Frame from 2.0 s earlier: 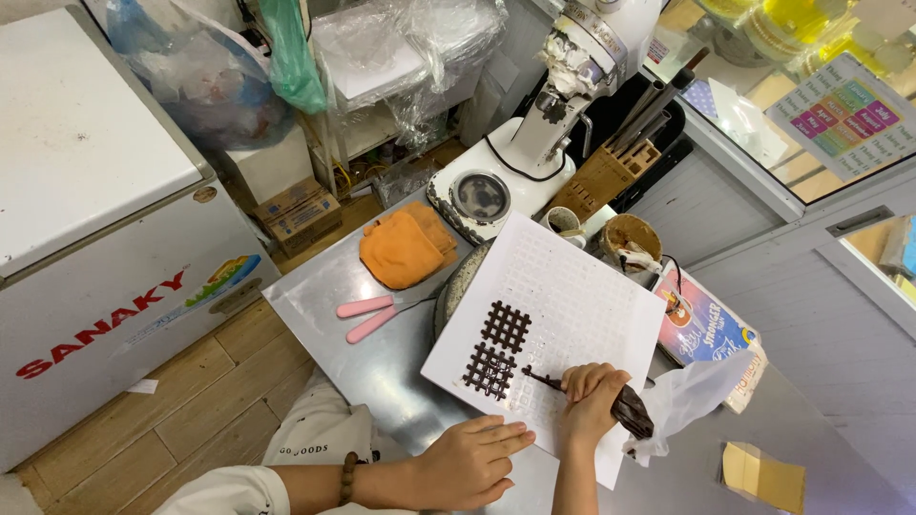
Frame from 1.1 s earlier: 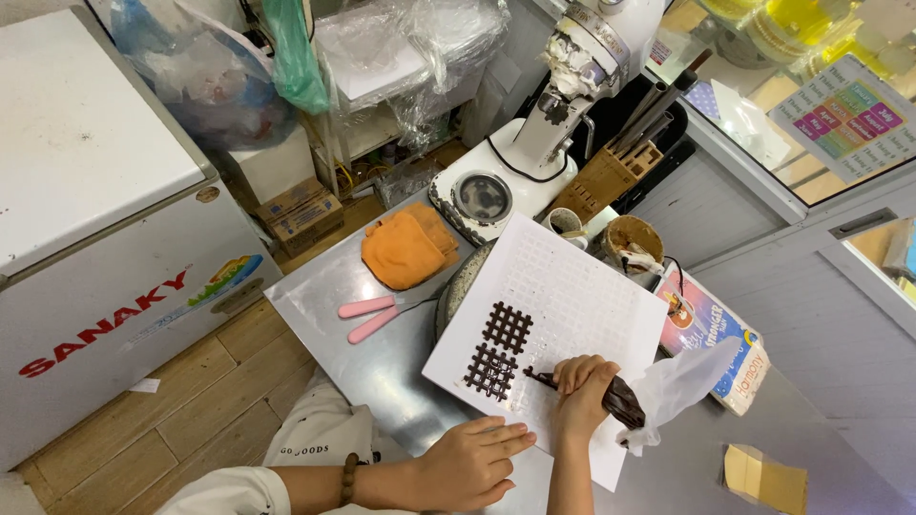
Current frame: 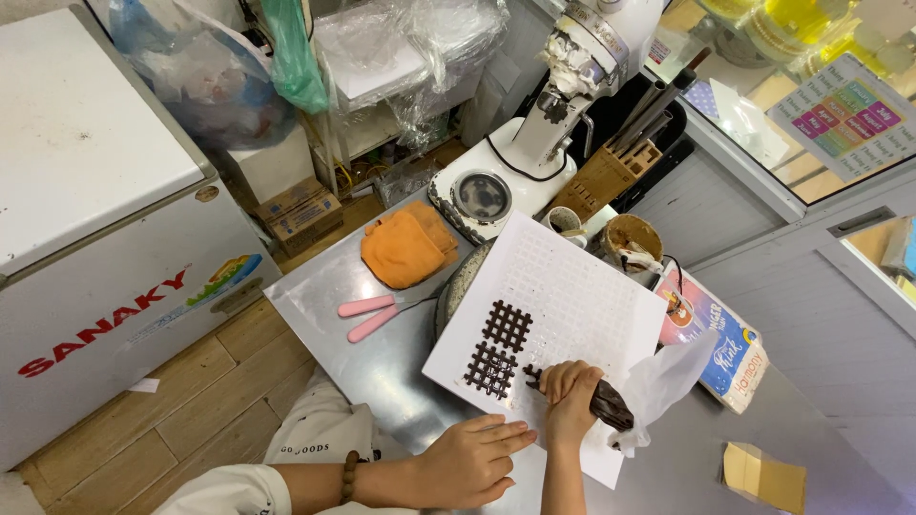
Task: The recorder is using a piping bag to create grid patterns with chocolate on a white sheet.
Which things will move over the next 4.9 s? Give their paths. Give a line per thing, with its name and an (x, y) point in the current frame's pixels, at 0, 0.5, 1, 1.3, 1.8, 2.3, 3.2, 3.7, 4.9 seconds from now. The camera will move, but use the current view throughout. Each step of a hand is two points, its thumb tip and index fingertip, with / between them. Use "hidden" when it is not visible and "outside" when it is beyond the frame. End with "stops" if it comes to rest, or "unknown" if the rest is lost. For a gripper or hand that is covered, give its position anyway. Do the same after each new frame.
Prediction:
chocolate-filled piping bag: (613, 406) (614, 404) (610, 414) (605, 411) (609, 421) (608, 422) (623, 426) (638, 439) (640, 418)
right hand: (603, 371)/(570, 394) (603, 370)/(569, 393) (599, 380)/(567, 404) (594, 379)/(561, 402) (595, 388)/(563, 412) (593, 389)/(560, 413) (609, 395)/(576, 418) (628, 405)/(593, 428) (630, 382)/(597, 404)

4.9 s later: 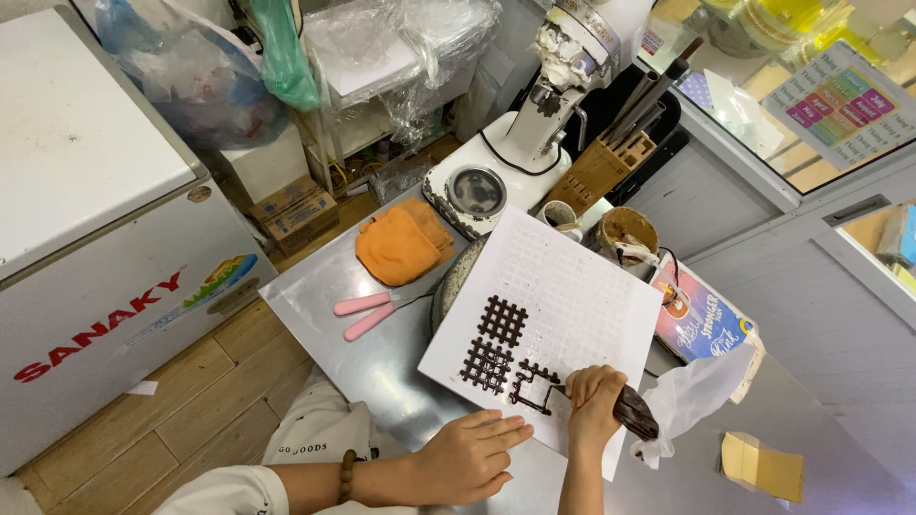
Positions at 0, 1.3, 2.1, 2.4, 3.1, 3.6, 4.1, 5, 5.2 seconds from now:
chocolate-filled piping bag: (637, 412) (621, 403) (640, 413) (629, 406) (624, 411) (621, 415) (624, 414) (613, 396) (612, 401)
right hand: (626, 377)/(593, 399) (608, 368)/(578, 392) (630, 378)/(598, 401) (619, 372)/(585, 395) (610, 378)/(580, 400) (602, 386)/(574, 411) (605, 386)/(576, 411) (595, 365)/(566, 389) (592, 372)/(565, 398)

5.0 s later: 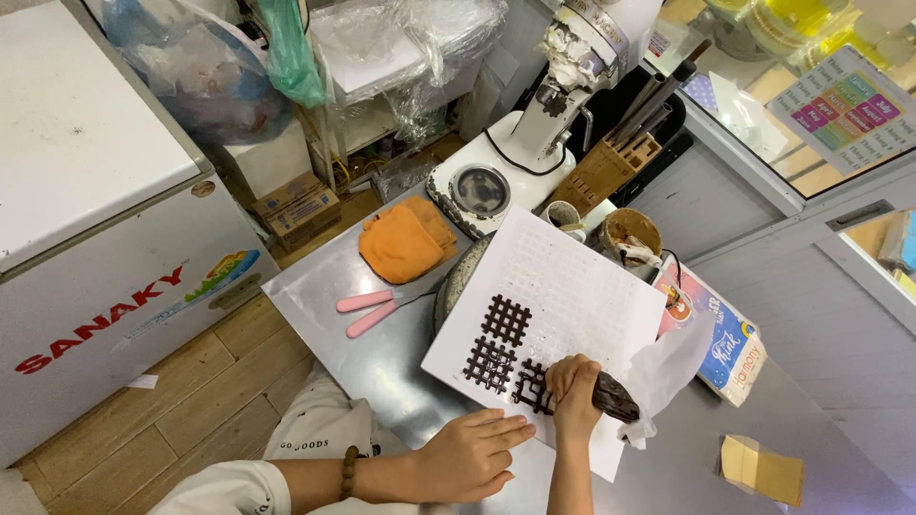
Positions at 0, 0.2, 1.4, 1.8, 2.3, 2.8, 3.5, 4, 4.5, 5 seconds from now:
chocolate-filled piping bag: (617, 398) (616, 403) (610, 398) (626, 407) (641, 417) (661, 423) (645, 413) (651, 430) (641, 426) (641, 429)
right hand: (599, 366)/(570, 390) (596, 373)/(569, 398) (593, 369)/(562, 393) (610, 376)/(581, 400) (624, 382)/(594, 406) (687, 400)/(635, 416) (636, 379)/(602, 400) (655, 404)/(607, 420) (633, 398)/(593, 416) (632, 405)/(594, 419)

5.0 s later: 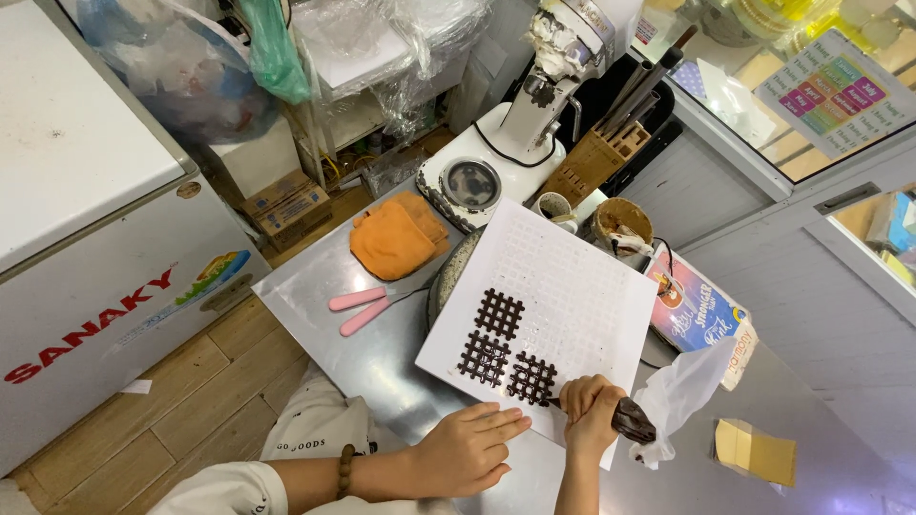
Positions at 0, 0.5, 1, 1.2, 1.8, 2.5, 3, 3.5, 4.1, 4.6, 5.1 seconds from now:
chocolate-filled piping bag: (634, 419) (649, 426) (662, 426) (648, 409) (613, 384) (600, 375) (636, 391) (662, 428) (645, 418) (643, 431) (641, 438)
right hand: (624, 395)/(587, 410) (655, 403)/(606, 420) (696, 410)/(639, 420) (665, 386)/(612, 401) (605, 351)/(572, 375) (590, 341)/(558, 367) (658, 366)/(608, 386) (676, 404)/(625, 408) (640, 386)/(603, 399) (635, 400)/(596, 416) (631, 407)/(594, 425)

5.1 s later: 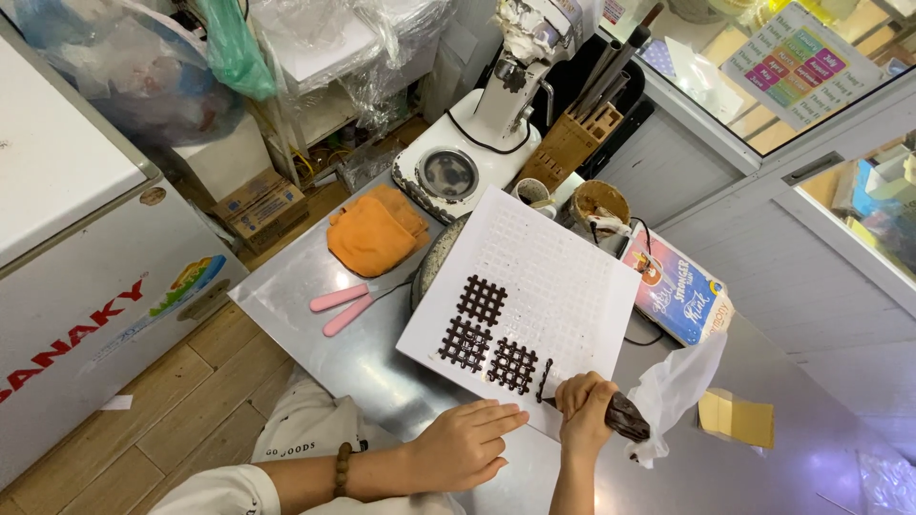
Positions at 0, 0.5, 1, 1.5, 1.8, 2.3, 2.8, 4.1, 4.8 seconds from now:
chocolate-filled piping bag: (627, 416) (631, 402) (632, 396) (647, 405) (658, 411) (664, 411) (656, 406) (658, 432) (648, 400)
left hand: (498, 461)/(490, 449) (499, 462)/(488, 454) (500, 460)/(510, 434) (500, 460)/(517, 425) stops
right hand: (616, 387)/(581, 407) (624, 371)/(588, 388) (623, 363)/(588, 384) (637, 372)/(603, 391) (650, 378)/(617, 398) (662, 380)/(622, 393) (649, 372)/(614, 387) (650, 403)/(611, 418) (641, 371)/(605, 383)

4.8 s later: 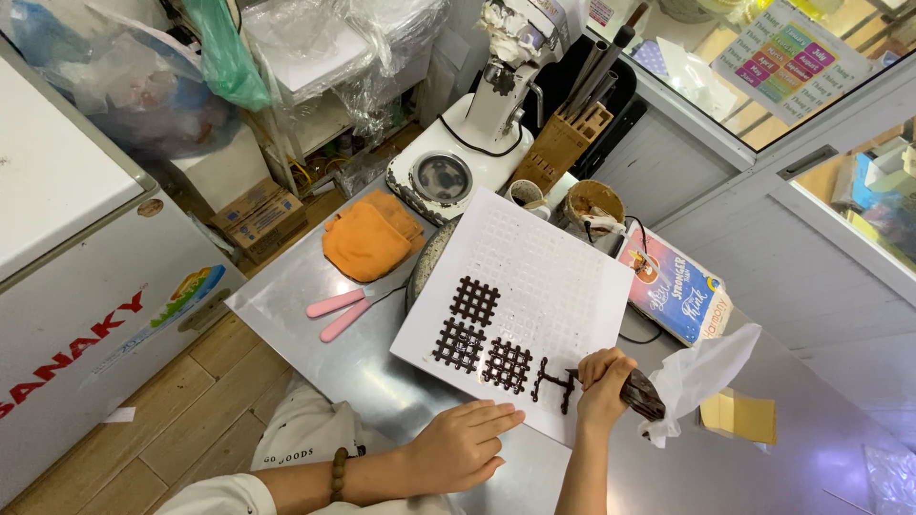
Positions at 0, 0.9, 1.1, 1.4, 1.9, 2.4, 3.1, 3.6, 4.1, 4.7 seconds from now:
chocolate-filled piping bag: (643, 393) (640, 410) (639, 419) (639, 419) (635, 392) (630, 394) (626, 414) (621, 404) (636, 409) (659, 420)
right hand: (635, 365)/(600, 378) (623, 378)/(594, 399) (622, 387)/(593, 407) (623, 390)/(592, 409) (625, 364)/(589, 377) (616, 363)/(589, 381) (607, 386)/(581, 407) (613, 378)/(578, 393) (622, 379)/(592, 398) (656, 392)/(617, 406)

